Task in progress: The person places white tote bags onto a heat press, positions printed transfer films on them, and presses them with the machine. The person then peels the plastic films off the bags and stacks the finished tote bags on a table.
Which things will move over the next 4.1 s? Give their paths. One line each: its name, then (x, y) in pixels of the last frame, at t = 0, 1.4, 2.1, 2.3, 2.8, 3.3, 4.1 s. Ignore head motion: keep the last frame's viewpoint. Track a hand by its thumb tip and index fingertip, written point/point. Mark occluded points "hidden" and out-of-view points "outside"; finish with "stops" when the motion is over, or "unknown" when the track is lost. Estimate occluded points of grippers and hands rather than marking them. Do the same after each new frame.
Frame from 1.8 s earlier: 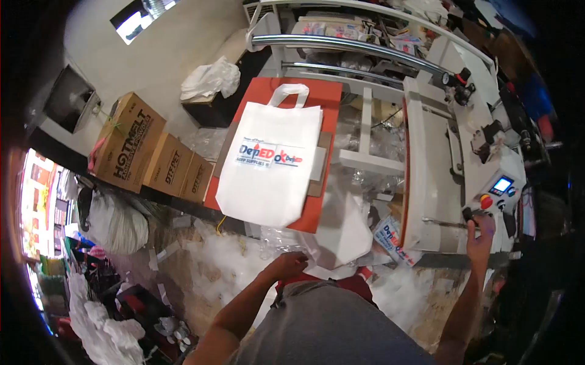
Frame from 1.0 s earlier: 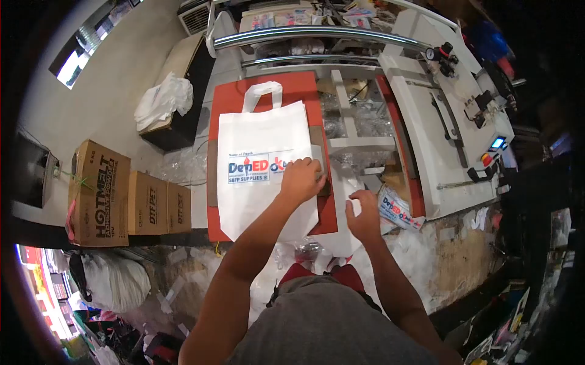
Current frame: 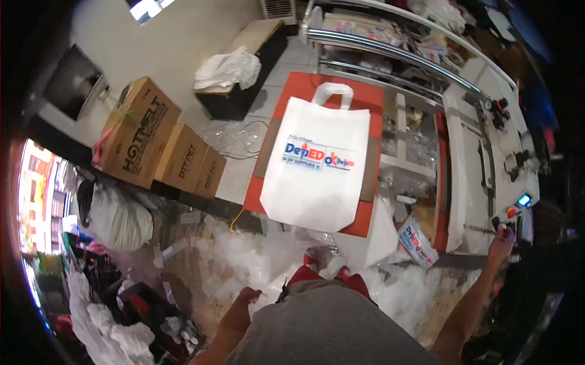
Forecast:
white tote bag: (380, 233) (363, 230) (370, 263) (378, 291) (395, 86) (319, 163) (318, 159)
left hand: (259, 289)/(254, 293) (286, 357)/(285, 360) (337, 286)/(330, 272) (352, 280)/(350, 270) (233, 81)/(237, 2) (269, 180)/(272, 162) (277, 162)/(277, 144)
right hand: (503, 225)/(506, 228) (388, 232)/(395, 230) (405, 281)/(402, 271) (423, 288)/(422, 277) (501, 184)/(509, 156) (350, 207)/(353, 197) (339, 161)/(345, 146)

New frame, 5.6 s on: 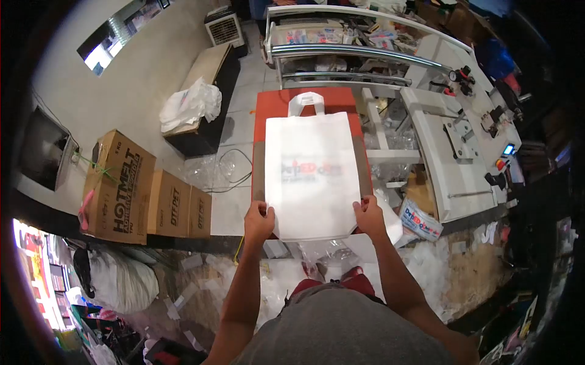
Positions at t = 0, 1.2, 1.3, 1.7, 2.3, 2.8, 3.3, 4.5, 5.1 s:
printed transfer film: hidden hidden hidden hidden (432, 256) (322, 179) (313, 169) stops
left hand: (272, 206)/(265, 204) (249, 270)/(245, 270) (272, 297)/(268, 297) (323, 296)/(318, 298) (400, 264)/(399, 246) (286, 182)/(281, 178) (277, 171)/(269, 162) (282, 190)/(279, 175) (229, 254)/(226, 253)
right hand: (356, 202)/(365, 196) (419, 245)/(418, 246) (430, 242)/(429, 243) (441, 222)/(441, 221) (453, 251)/(452, 250) (372, 178)/(373, 173) (338, 192)/(341, 175) (339, 192)/(343, 176) (487, 179)/(496, 177)

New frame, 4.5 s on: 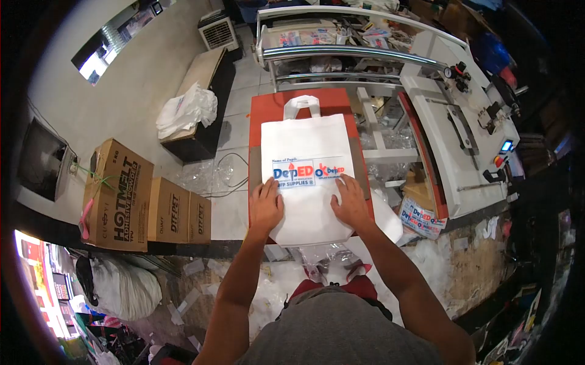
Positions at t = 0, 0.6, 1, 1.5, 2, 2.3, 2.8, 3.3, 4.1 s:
sliding heat press head: (464, 135) (468, 133) (457, 121) (429, 133) (369, 137) (330, 141) (294, 140) stops
left hand: (279, 195)/(276, 180) (229, 260)/(226, 258) (252, 293)/(251, 295) (264, 277)/(262, 279) (306, 294)/(304, 295) (343, 319)/(342, 320) (358, 343)/(359, 342) (368, 301)/(363, 303) (461, 201)/(461, 192)
right hand: (336, 195)/(340, 178) (486, 176)/(495, 173) (478, 167)/(482, 170) (447, 180)/(457, 180) (409, 193)/(407, 188) (377, 205)/(372, 190) (423, 253)/(419, 245) (482, 205)/(480, 203) (450, 166)/(450, 160)

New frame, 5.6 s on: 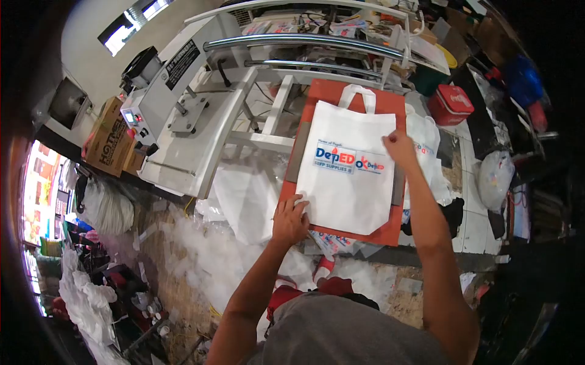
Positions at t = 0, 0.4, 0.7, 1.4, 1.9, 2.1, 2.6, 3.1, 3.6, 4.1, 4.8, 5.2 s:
clear transfer film: (349, 160) (349, 160) (346, 155) (399, 247) hidden hidden hidden hidden hidden hidden hidden hidden
white tote bag with logo: (348, 167) (348, 167) (348, 167) (348, 167) (348, 167) (348, 167) (348, 167) (348, 167) (358, 167) (351, 164) (272, 287) outside
left hand: (304, 214)/(307, 201) (305, 214)/(307, 201) (304, 214)/(307, 201) (305, 197)/(306, 188) (281, 204)/(282, 195) (248, 235)/(249, 230) (215, 270)/(216, 271) (221, 246)/(222, 246) (226, 248)/(227, 251) (258, 280)/(257, 280) (241, 328)/(235, 315) outside
right hand: (381, 138)/(386, 139) (311, 166)/(320, 158) (339, 146)/(343, 146) (406, 259)/(410, 262) (339, 223)/(342, 218) (320, 174)/(328, 160) (313, 170)/(320, 159) (329, 177)/(335, 177) (379, 210)/(390, 207) (375, 207)/(390, 201) (308, 325)/(310, 319) outside

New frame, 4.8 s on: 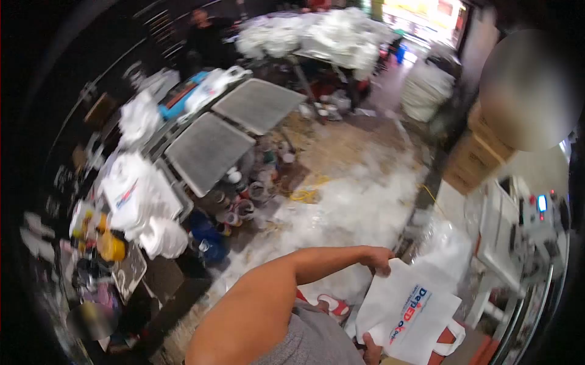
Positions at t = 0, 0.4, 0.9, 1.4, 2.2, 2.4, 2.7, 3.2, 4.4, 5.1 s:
white tote bag with logo: (409, 310) (262, 258) (67, 171) (97, 169) (140, 194) (140, 194) hidden hidden hidden hidden
white tote bag: (448, 255) (448, 255) (448, 255) (448, 255) (448, 255) (448, 255) (448, 255) (441, 279) (484, 302) outside
left hand: (388, 275)/(395, 268) (210, 259)/(219, 240) (39, 205)/(38, 195) (85, 217)/(85, 211) (122, 221)/(120, 215) (196, 229)/(196, 223) (284, 267)/(285, 259) (280, 267)/(275, 260) (512, 261)/(509, 265) (468, 343)/(472, 343)
right hand: (366, 337)/(364, 335) (279, 288)/(299, 272) (63, 136)/(63, 129) (112, 166)/(113, 163) (328, 312)/(332, 312) (364, 348)/(362, 348) (394, 330)/(393, 334) (428, 301)/(428, 308) (479, 351)/(477, 349) outside

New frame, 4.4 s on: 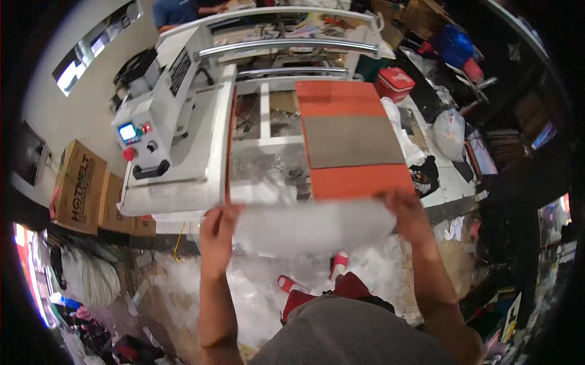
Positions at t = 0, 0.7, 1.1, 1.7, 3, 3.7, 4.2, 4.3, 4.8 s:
white tote bag: (313, 228) (366, 119) (372, 141) (377, 143) (378, 134) stops
printed transfer film: hidden hidden hidden hidden hidden (374, 227) (379, 170) (370, 152) (363, 136)
left hand: (234, 208)/(240, 205) (330, 154)/(326, 145) (331, 176)/(325, 169) (334, 176)/(329, 170) (296, 291)/(293, 291) (343, 255)/(339, 246) (350, 168)/(344, 163) (337, 149)/(331, 144) (334, 133)/(327, 126)
right hand: (386, 197)/(378, 194) (394, 143)/(392, 141) (398, 165)/(400, 159) (400, 167)/(402, 162) (370, 218)/(371, 217) (396, 218)/(396, 217) (408, 151)/(407, 149) (402, 144)/(403, 140) (383, 157)/(384, 144)

